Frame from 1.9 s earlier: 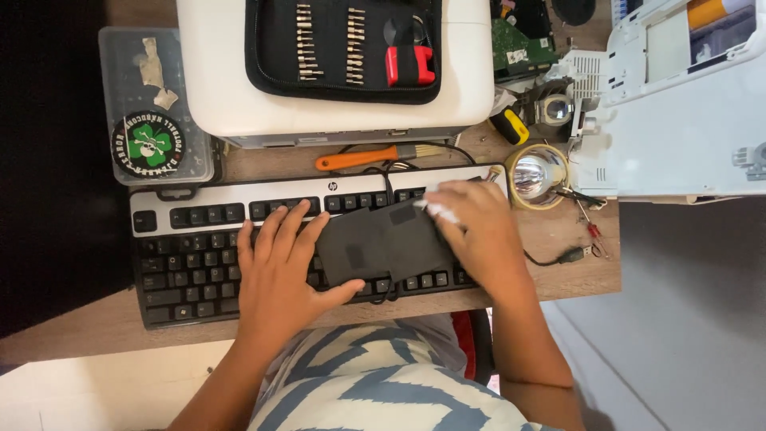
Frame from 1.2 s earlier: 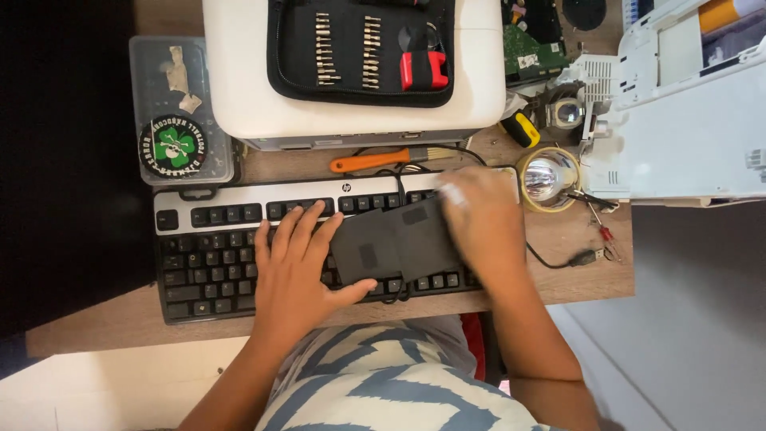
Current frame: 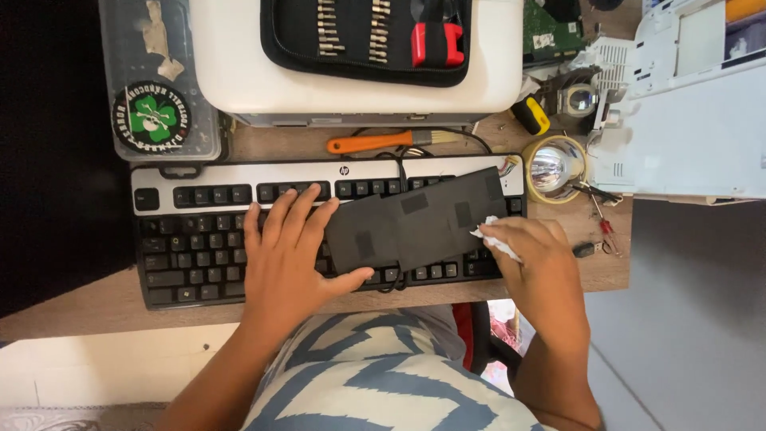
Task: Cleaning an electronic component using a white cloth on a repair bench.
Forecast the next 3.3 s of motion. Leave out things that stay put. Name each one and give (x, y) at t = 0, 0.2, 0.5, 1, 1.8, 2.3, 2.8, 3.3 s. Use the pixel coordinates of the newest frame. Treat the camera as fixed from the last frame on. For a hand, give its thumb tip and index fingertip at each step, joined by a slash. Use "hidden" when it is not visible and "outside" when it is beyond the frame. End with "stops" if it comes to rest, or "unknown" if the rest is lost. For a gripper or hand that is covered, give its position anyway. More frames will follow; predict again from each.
crumpled white cloth: (496, 239) (496, 211) (512, 231) (450, 203) (396, 266) (443, 223) stops
right hand: (492, 245)/(481, 231) (499, 218)/(485, 201) (507, 235)/(499, 219) (445, 206)/(440, 190) (395, 274)/(384, 256) (440, 219)/(431, 205) stops

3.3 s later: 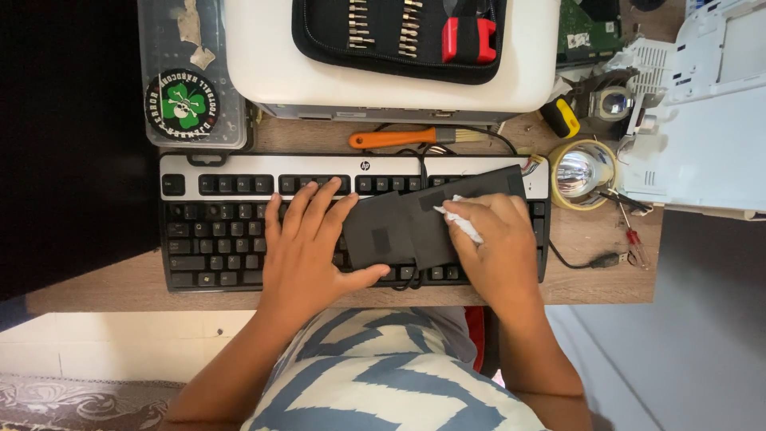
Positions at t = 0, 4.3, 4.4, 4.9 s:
crumpled white cloth: (461, 221) (410, 249) (407, 250) (394, 248)
left hand: (387, 269)/(353, 197) (174, 397)/(209, 363) (207, 297)/(244, 268) (377, 270)/(339, 199)
right hand: (457, 219)/(447, 204) (401, 250)/(390, 237) (403, 251)/(391, 230) (395, 253)/(385, 234)

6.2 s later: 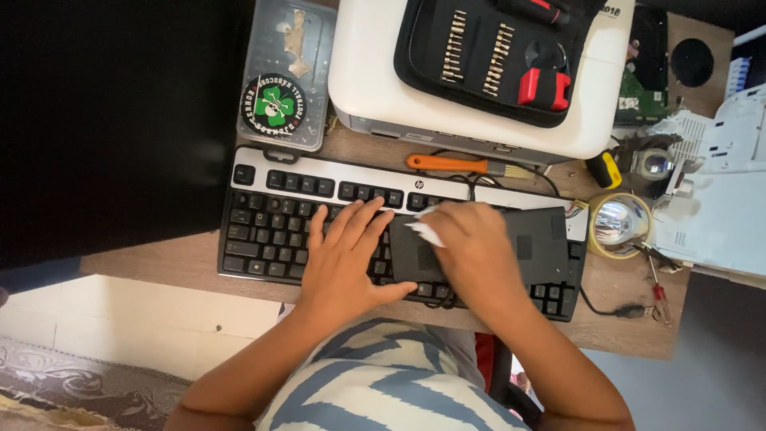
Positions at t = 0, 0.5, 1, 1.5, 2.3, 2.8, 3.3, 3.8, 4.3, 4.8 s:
flat black laptop battery: (479, 248) (481, 246) (479, 243) (479, 246) (477, 242) (478, 244) (493, 259) (472, 251) (465, 250) (459, 248)
crumpled white cloth: (426, 230) (444, 260) (462, 290) (531, 218) (562, 255) (588, 267) (599, 282) (583, 255) (571, 250) (565, 252)
left hand: (413, 283)/(390, 214) (416, 286)/(391, 213) (415, 285)/(393, 214) (415, 284)/(396, 217) (415, 286)/(394, 217) (415, 285)/(389, 209) (410, 282)/(408, 245) (392, 240)/(416, 235) (368, 254)/(404, 239) (400, 294)/(400, 219)
right hand: (435, 237)/(425, 220) (450, 271)/(442, 249) (467, 297)/(459, 279) (536, 228)/(529, 204) (564, 263)/(559, 244) (579, 266)/(576, 254) (579, 272)/(579, 280) (568, 251)/(563, 238) (565, 255)/(549, 237) (589, 263)/(546, 232)

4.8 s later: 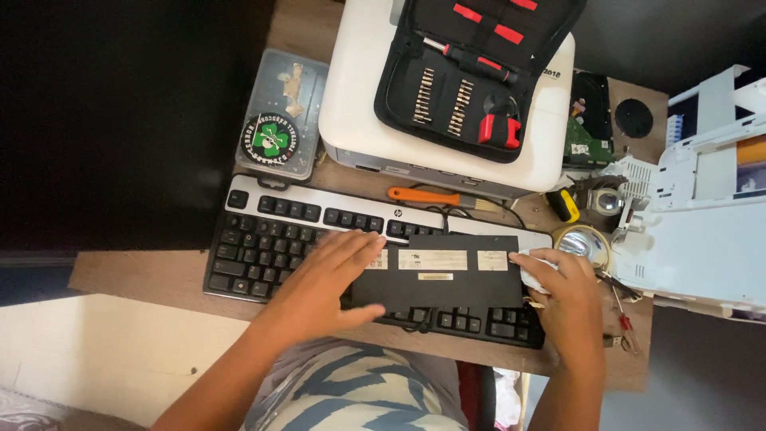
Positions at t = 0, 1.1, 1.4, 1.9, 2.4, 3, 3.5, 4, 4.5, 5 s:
crumpled white cloth: (535, 277) (460, 281) (494, 256) (486, 258) (486, 262) (486, 265) (485, 268) (487, 271) (498, 279) (486, 266)
right hand: (558, 287)/(517, 257) (471, 289)/(456, 280) (494, 267)/(484, 261) (485, 275)/(483, 257) (486, 277)/(496, 272) (485, 286)/(494, 270) (485, 293)/(494, 270) (484, 291)/(490, 267) (499, 285)/(501, 265) (475, 285)/(486, 255)

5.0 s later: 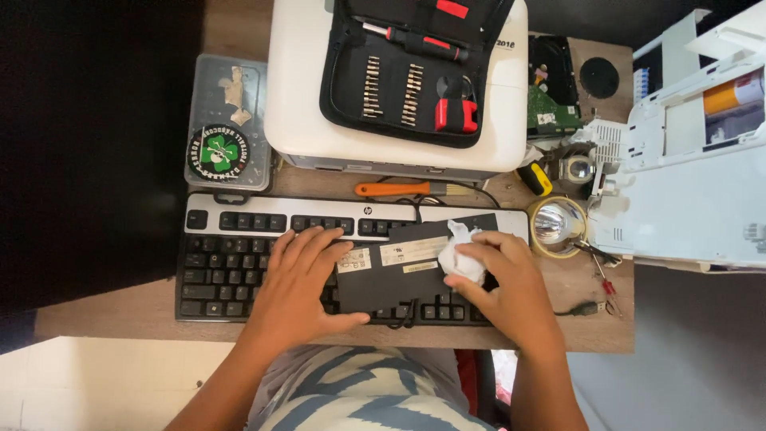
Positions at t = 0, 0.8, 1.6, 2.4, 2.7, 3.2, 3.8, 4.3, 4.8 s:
crumpled white cloth: (461, 257) (448, 252) (348, 293) (344, 302) (340, 262) (345, 261) (347, 261) (348, 303) (379, 262)
left hand: (367, 318)/(351, 245) (369, 318)/(348, 244) (366, 318)/(342, 243) (356, 311)/(343, 246) (360, 314)/(342, 245) (359, 313)/(340, 246) (362, 324)/(341, 243) (350, 313)/(349, 244) (363, 320)/(348, 246)
right hand: (452, 278)/(459, 247) (463, 266)/(445, 244) (366, 300)/(355, 286) (364, 312)/(345, 299) (347, 263)/(344, 254) (352, 282)/(348, 271) (358, 275)/(351, 263) (366, 317)/(350, 308) (387, 272)/(380, 263)

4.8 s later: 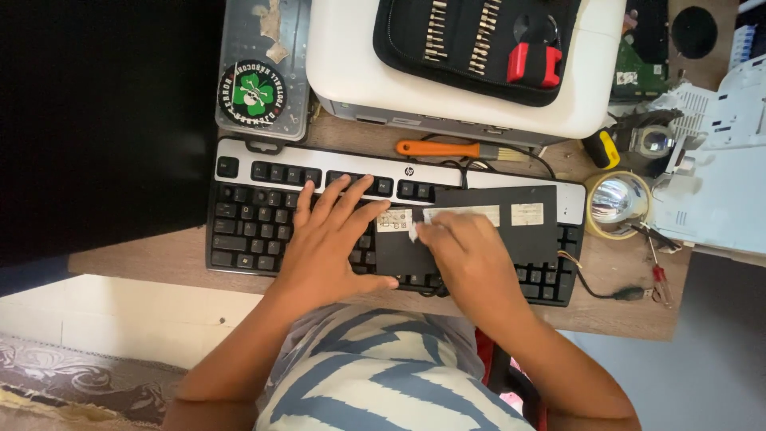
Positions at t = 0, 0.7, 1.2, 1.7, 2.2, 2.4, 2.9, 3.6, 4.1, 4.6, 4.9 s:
crumpled white cloth: (420, 226) (430, 213) (434, 227) (437, 187) (440, 194) (439, 240) (432, 194) (455, 204) (476, 225) (481, 185) (487, 192)
left hand: (396, 285)/(386, 206) (394, 287)/(387, 207) (396, 285)/(389, 205) (395, 287)/(388, 206) (434, 277)/(423, 207) stops
right hand: (427, 238)/(421, 228) (435, 213)/(432, 207) (442, 236)/(440, 228) (442, 185)/(446, 183) (443, 210)/(447, 199) (456, 269)/(442, 245) (444, 203)/(438, 191) (464, 217)/(460, 210) (486, 237)/(480, 225) (488, 196)/(484, 191) (496, 201)/(490, 192)

